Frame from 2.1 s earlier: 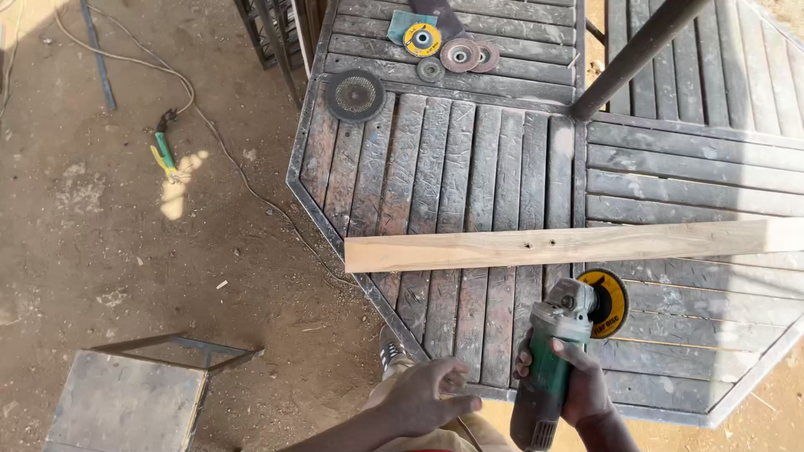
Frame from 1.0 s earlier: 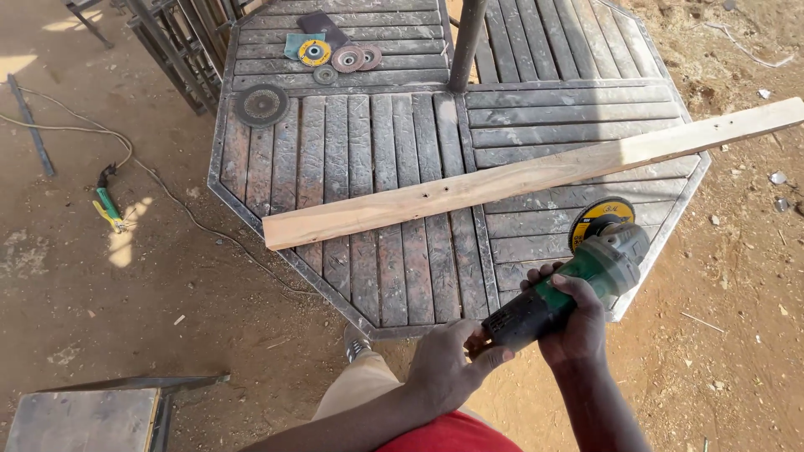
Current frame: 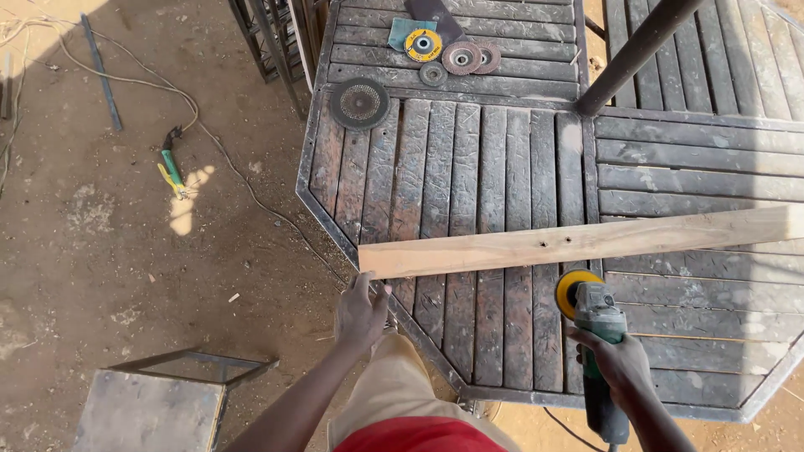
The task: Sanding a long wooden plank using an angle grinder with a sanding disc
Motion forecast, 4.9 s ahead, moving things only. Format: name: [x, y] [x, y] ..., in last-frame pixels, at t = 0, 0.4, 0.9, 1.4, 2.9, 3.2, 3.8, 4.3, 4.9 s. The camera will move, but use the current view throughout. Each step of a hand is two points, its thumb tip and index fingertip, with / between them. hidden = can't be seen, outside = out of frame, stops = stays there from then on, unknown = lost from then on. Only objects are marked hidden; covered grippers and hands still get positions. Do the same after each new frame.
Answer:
green angle grinder with yellow disc: [599, 342] [495, 298] [546, 283] [475, 291] [453, 286] [442, 282] [428, 287] [399, 281] [411, 292]
long pale wooden plank: [722, 229] [730, 229] [738, 228] [729, 231] [721, 233] [702, 232] [718, 229] [729, 232] [722, 234]
left hand: [388, 284]/[373, 273] [353, 269]/[360, 232] [348, 250]/[360, 232] [355, 259]/[364, 237] [352, 227]/[353, 228] [335, 217]/[357, 237] [337, 217]/[362, 239] [342, 212]/[368, 248] [338, 211]/[366, 246]
right hand: [568, 332]/[583, 343] [473, 299]/[485, 297] [523, 273]/[539, 284] [455, 303]/[477, 293] [434, 296]/[453, 282] [416, 293]/[442, 286] [398, 289]/[424, 290] [368, 287]/[401, 282] [380, 295]/[412, 294]

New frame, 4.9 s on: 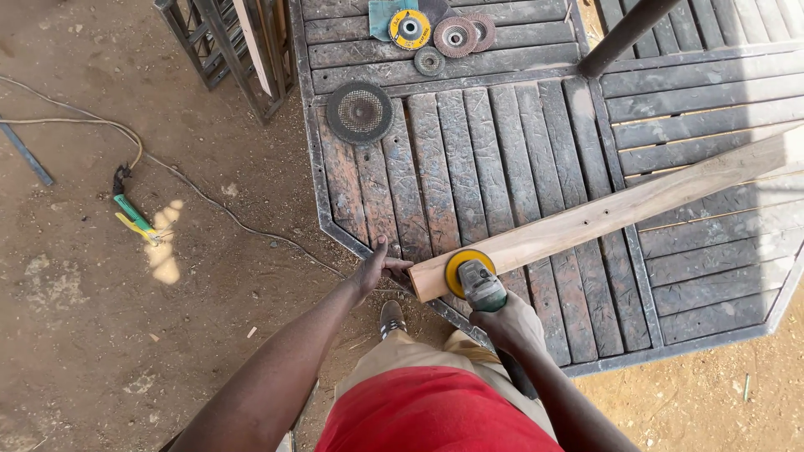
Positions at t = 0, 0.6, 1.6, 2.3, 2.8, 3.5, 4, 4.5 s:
green angle grinder with yellow disc: [492, 308] [509, 315] [526, 304] [502, 298] [533, 277] [469, 293] [547, 283] [556, 290]
long pale wooden plank: [735, 167] [754, 164] [769, 163] [766, 163] [749, 164] [743, 166] [748, 163] [763, 156]
left hand: [382, 238]/[413, 262] [388, 240]/[413, 262] [381, 244]/[402, 259] [381, 248]/[403, 261] [378, 243]/[406, 260] [365, 238]/[408, 261] stops
right hand: [466, 320]/[488, 307] [484, 329]/[506, 313] [513, 325]/[528, 305] [494, 318]/[504, 298] [511, 297]/[528, 283] [455, 317]/[471, 293] [521, 291]/[541, 286] [535, 306]/[549, 293]

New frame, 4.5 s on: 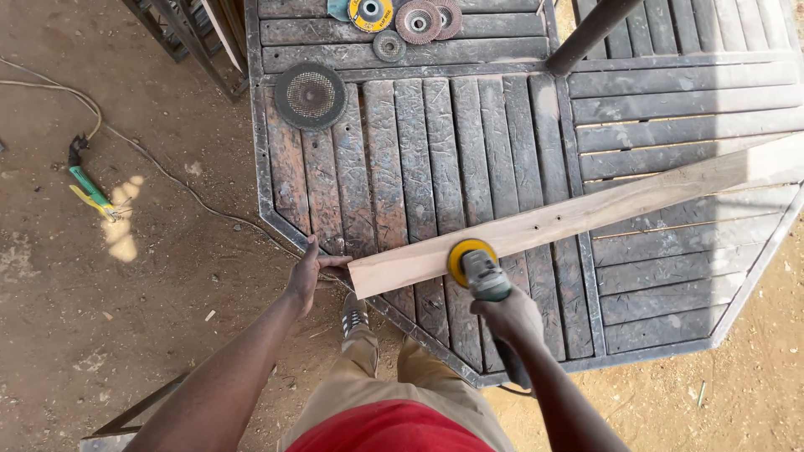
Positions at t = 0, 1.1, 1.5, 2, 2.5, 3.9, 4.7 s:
green angle grinder with yellow disc: [494, 299] [566, 328] [541, 343] [465, 309] [523, 301] [529, 260] [532, 255]
long pale wooden plank: [710, 176] [715, 186] [598, 217] [575, 224] [581, 223] [591, 221] [590, 221]
left hand: [306, 238]/[349, 259] [359, 271]/[351, 267] [207, 295]/[204, 289] [263, 315]/[244, 262] [261, 315]/[245, 264] [322, 294]/[285, 253] [321, 294]/[287, 254]
right hand: [469, 315]/[489, 302] [540, 323]/[557, 329] [514, 342]/[528, 343] [437, 321]/[466, 314] [499, 301]/[518, 305] [511, 276]/[526, 268] [520, 273]/[528, 268]

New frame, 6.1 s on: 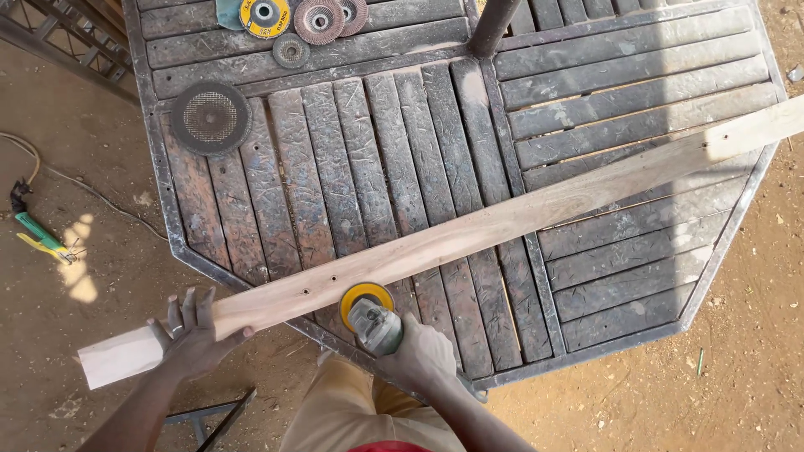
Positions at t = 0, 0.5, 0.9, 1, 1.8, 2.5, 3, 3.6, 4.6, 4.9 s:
green angle grinder with yellow disc: [389, 339] [530, 266] [411, 286] [468, 272] [442, 293] [340, 306] [251, 355] [305, 350] [291, 349] [430, 307]
long pale wooden plank: [534, 211] [535, 211] [532, 212] [530, 213] [522, 215] [491, 230] [507, 225] [486, 234] [499, 231] [503, 230]
left hand: [248, 330]/[212, 287] [254, 325]/[216, 287] [254, 326]/[217, 286] [257, 326]/[219, 286] [221, 356]/[181, 299] [151, 368]/[121, 324] [152, 370]/[136, 328] [148, 376]/[132, 332] [147, 375]/[128, 332] [154, 368]/[138, 328]
right hand: [382, 355]/[403, 338] [507, 275]/[530, 273] [392, 308]/[418, 287] [442, 290]/[467, 278] [417, 302]/[433, 302] [317, 322]/[338, 312] [233, 387]/[269, 355] [280, 379]/[319, 349] [269, 384]/[307, 354] [402, 307]/[428, 308]

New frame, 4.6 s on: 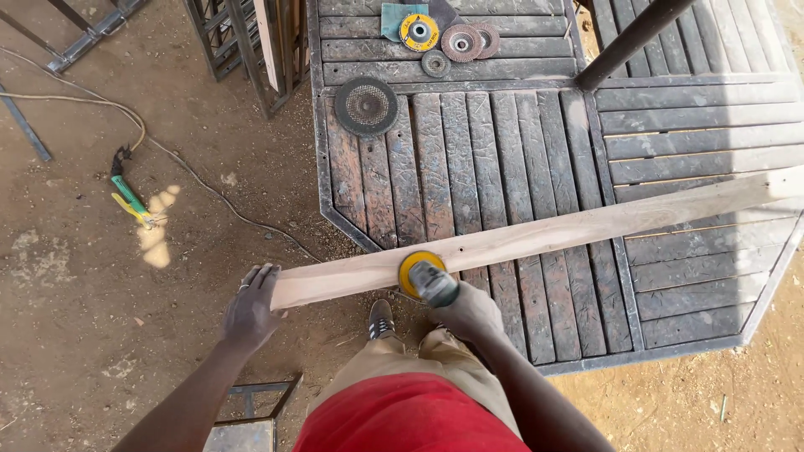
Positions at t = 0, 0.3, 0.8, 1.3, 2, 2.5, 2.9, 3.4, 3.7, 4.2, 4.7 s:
green angle grinder with yellow disc: [442, 295] [555, 279] [478, 271] [594, 292] [622, 407] [604, 349] [526, 302] [612, 290] [512, 293] [655, 275] [510, 282]
long pale wooden plank: [622, 220] [622, 221] [629, 217] [633, 216] [474, 256] [430, 266] [453, 264] stops
left hand: [283, 315]/[276, 273] [285, 312]/[277, 273] [283, 314]/[272, 266] [380, 297]/[369, 245] [444, 282]/[449, 240] [324, 303]/[333, 257] [367, 299]/[361, 256] [366, 298]/[360, 254] [360, 290]/[358, 255] [378, 298]/[363, 262] [354, 302]/[365, 263]
right hand: [429, 319]/[449, 304] [531, 275]/[547, 282] [468, 289]/[478, 283] [571, 290]/[578, 299] [593, 415]/[598, 420] [579, 345]/[593, 350] [510, 315]/[537, 300] [586, 293]/[609, 292] [502, 310]/[520, 292] [634, 277]/[653, 280] [497, 298]/[519, 284]

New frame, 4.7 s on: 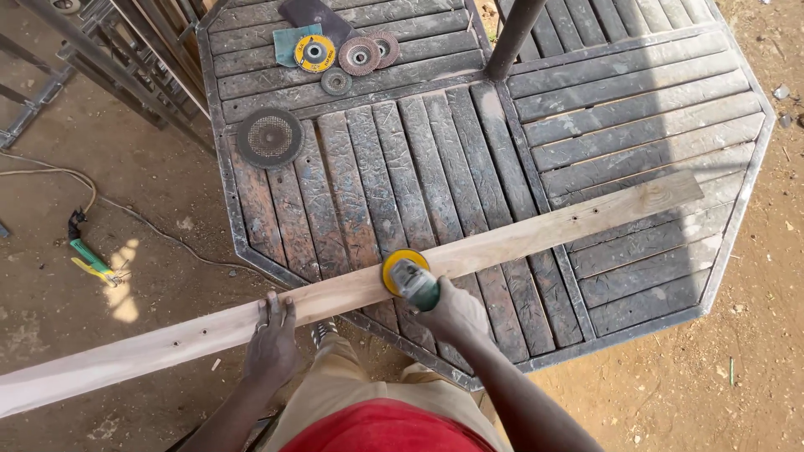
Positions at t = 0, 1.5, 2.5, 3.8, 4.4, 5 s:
green angle grinder with yellow disc: [425, 298] [410, 326] [504, 281] [371, 312] [460, 312] [580, 300]
left hand: [283, 340]/[289, 297] [269, 344]/[280, 299] [257, 361]/[242, 322] [243, 368]/[242, 342] [242, 364]/[243, 345] [354, 304]/[343, 276]
right hand: [411, 318]/[436, 297] [401, 343]/[421, 319] [485, 290]/[503, 281] [361, 334]/[383, 310] [442, 329]/[466, 313] [559, 300]/[579, 299]

